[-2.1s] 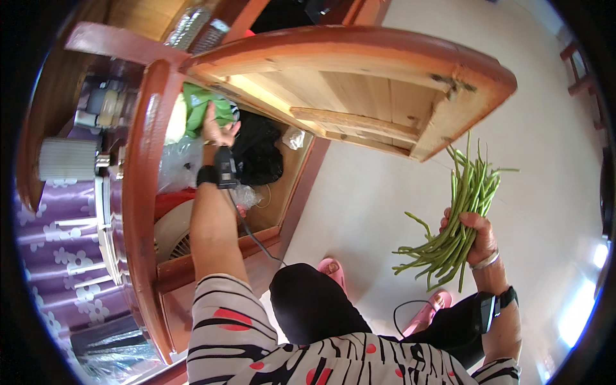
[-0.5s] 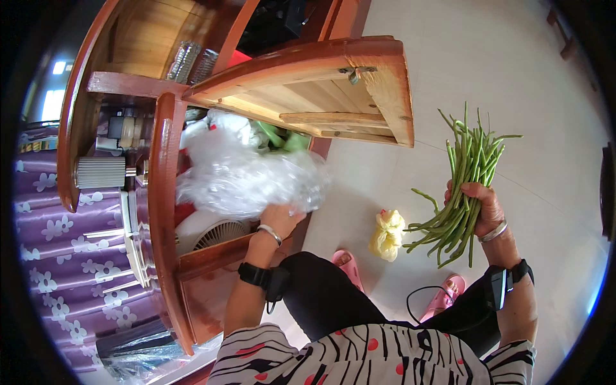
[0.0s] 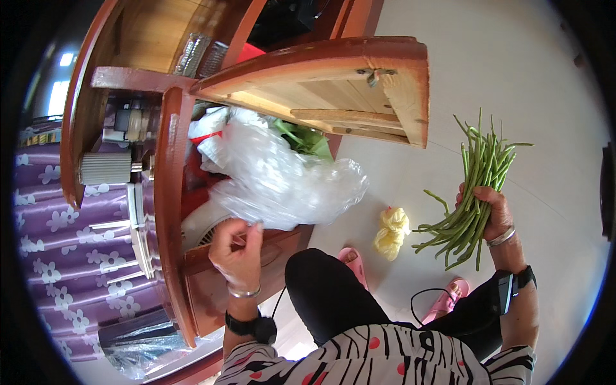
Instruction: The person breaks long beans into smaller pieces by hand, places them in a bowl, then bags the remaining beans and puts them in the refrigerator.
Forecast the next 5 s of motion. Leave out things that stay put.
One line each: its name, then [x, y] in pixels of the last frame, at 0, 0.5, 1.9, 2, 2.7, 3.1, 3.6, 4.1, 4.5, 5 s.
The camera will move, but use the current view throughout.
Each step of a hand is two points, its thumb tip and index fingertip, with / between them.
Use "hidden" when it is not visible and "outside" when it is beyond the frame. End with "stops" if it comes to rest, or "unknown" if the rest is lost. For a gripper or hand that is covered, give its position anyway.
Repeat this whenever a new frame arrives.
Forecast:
bunch of long green beans: [478, 193] [479, 193] [478, 193] [478, 193] [480, 197] [479, 197] [468, 207] [474, 205] [482, 194] [493, 194]
clear plastic bag: [287, 183] [367, 214] stops
white plastic bag with black print: hidden [188, 145] [238, 182] [244, 186] [375, 210] [387, 199] [421, 193] [419, 191] [226, 169] [188, 130]
left hand: [265, 233]/[244, 214] [196, 155]/[181, 164] [267, 215]/[258, 215] [267, 218]/[260, 219] [331, 223]/[334, 194] [340, 208]/[347, 201] [407, 232]/[409, 215] [398, 231]/[400, 212] [222, 192]/[207, 179] [193, 155]/[187, 155]
right hand: [477, 190]/[466, 185] [479, 188]/[464, 185] [477, 188]/[465, 183] [477, 187]/[466, 183] [489, 204]/[456, 174] [488, 206]/[454, 176] [473, 211]/[453, 192] [480, 207]/[458, 195] [491, 191]/[464, 173] [501, 188]/[478, 169]

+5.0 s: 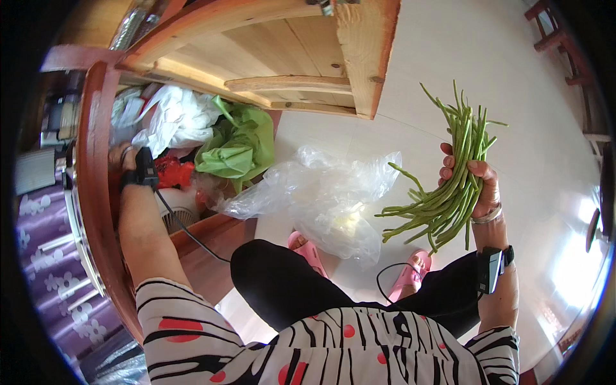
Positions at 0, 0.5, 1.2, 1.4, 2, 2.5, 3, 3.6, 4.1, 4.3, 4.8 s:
bunch of long green beans: [464, 171] [459, 170] [458, 178] [457, 175] [458, 173] [456, 173] [446, 166] [445, 169] [453, 169] stops
crumpled yellow plastic bag: [348, 221] [348, 221] [348, 221] [348, 221] [327, 216] [169, 139] hidden hidden [156, 132] [144, 140] [144, 140]
clear plastic bag: [322, 197] [322, 197] [322, 197] [319, 210] [312, 199] [171, 124] [169, 122] [164, 125] [152, 130] [144, 131] [144, 131]
white plastic bag with black print: [125, 120] [127, 150] [127, 150] [127, 150] [127, 150] hidden hidden hidden hidden hidden hidden
left hand: [132, 149]/[127, 150] [132, 161]/[126, 155] [329, 225]/[309, 168] [342, 225]/[321, 180] [315, 186]/[306, 166] [148, 124]/[127, 113] [148, 138]/[139, 141] [152, 132]/[140, 136] [158, 132]/[142, 130] [192, 164]/[190, 164] [166, 161]/[170, 158]
right hand: [474, 165]/[445, 146] [470, 163]/[440, 143] [470, 161]/[448, 148] [469, 162]/[444, 146] [466, 160]/[444, 142] [462, 160]/[441, 145] [453, 157]/[432, 139] [452, 162]/[430, 145] [457, 164]/[435, 147] stops

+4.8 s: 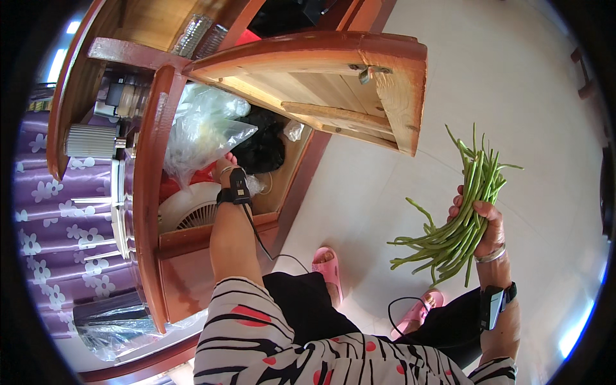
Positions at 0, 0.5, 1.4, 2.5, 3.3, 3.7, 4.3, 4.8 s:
bunch of long green beans: [472, 212] [470, 210] [465, 210] [520, 208] [537, 216] [543, 209] [505, 190] [497, 188]
wooden cabinet door: [325, 90] [325, 90] [325, 90] [325, 90] [325, 90] [279, 165] [238, 161] [251, 160]
red plastic bag: [197, 177] [196, 176] [294, 145] [417, 226] [427, 179] [429, 203] [401, 194] [390, 187]
left hand: [217, 155]/[222, 153] [208, 145]/[206, 149] [188, 130]/[206, 124] [376, 298]/[392, 272] [404, 134]/[404, 55] [264, 262]/[259, 261] [216, 248]/[199, 221] [237, 267]/[215, 235]
right hand: [479, 205]/[461, 188] [475, 205]/[458, 188] [471, 204]/[454, 189] [513, 233]/[500, 199] [539, 228]/[526, 195] [538, 224]/[524, 185] [516, 200]/[497, 177] [511, 194]/[491, 172]

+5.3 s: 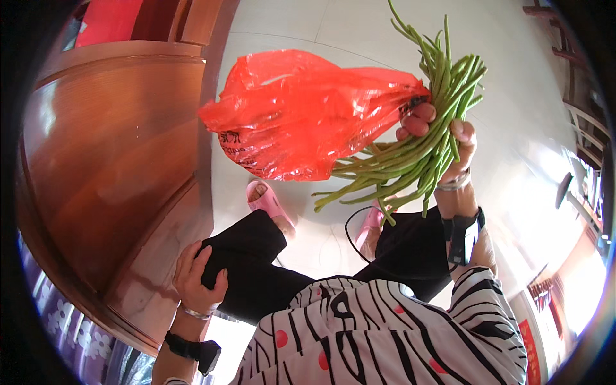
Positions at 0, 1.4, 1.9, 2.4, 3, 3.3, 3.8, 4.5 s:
bunch of long green beans: [443, 120] hidden hidden hidden outside outside outside outside
red plastic bag: [303, 116] outside outside outside outside outside outside outside
left hand: [220, 271]/[208, 250] outside/[256, 367] outside outside outside outside outside outside

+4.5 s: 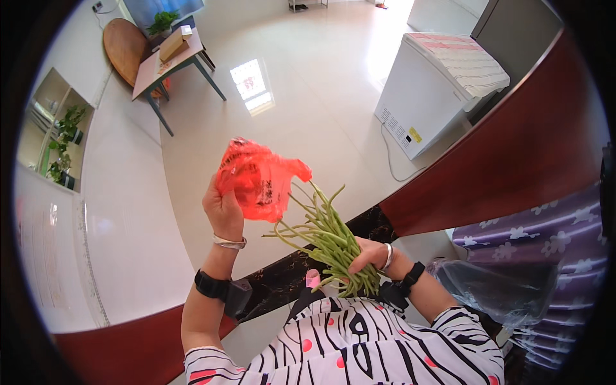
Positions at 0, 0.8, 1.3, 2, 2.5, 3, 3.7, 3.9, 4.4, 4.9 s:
bunch of long green beans: [332, 243] [326, 79] [327, 33] [345, 10] outside outside outside outside outside outside
red plastic bag: [258, 180] [317, 75] [313, 21] outside outside outside outside outside outside outside
left hand: [242, 184]/[246, 170] [312, 87]/[316, 85] [301, 22]/[306, 21] [329, 3]/outside outside outside outside stops
right hand: [353, 272]/[326, 254] [332, 81]/[323, 81] [332, 35]/[326, 38] [341, 10]/[339, 11] outside outside outside outside outside outside

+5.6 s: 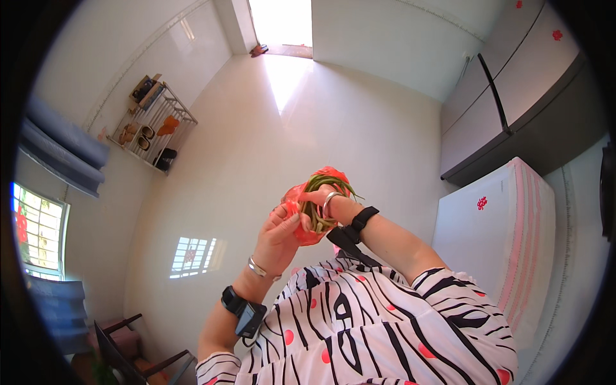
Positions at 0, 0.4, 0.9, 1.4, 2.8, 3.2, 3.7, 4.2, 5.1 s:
bunch of long green beans: [321, 202] [311, 230] [262, 231] [231, 262] [262, 229] [285, 235] [294, 240] [285, 246] [275, 264]
red plastic bag: [310, 207] [298, 240] [251, 241] [226, 270] [236, 254] [243, 256] [246, 256] [247, 262] [271, 257]
left hand: [300, 215]/[308, 209] [279, 230]/[290, 221] [220, 253]/[227, 238] [206, 284]/[216, 270] [278, 250]/[272, 233] [310, 252]/[309, 255] [311, 248]/[308, 240] [330, 264]/[335, 257] [276, 276]/[276, 277]
right hand: [301, 197]/[308, 197] [326, 198]/[323, 199] [308, 193]/[309, 197] [275, 230]/[275, 225] [269, 204]/[274, 218] [279, 210]/[278, 225] [291, 223]/[291, 240] [289, 242]/[292, 256] [288, 275]/[281, 275]

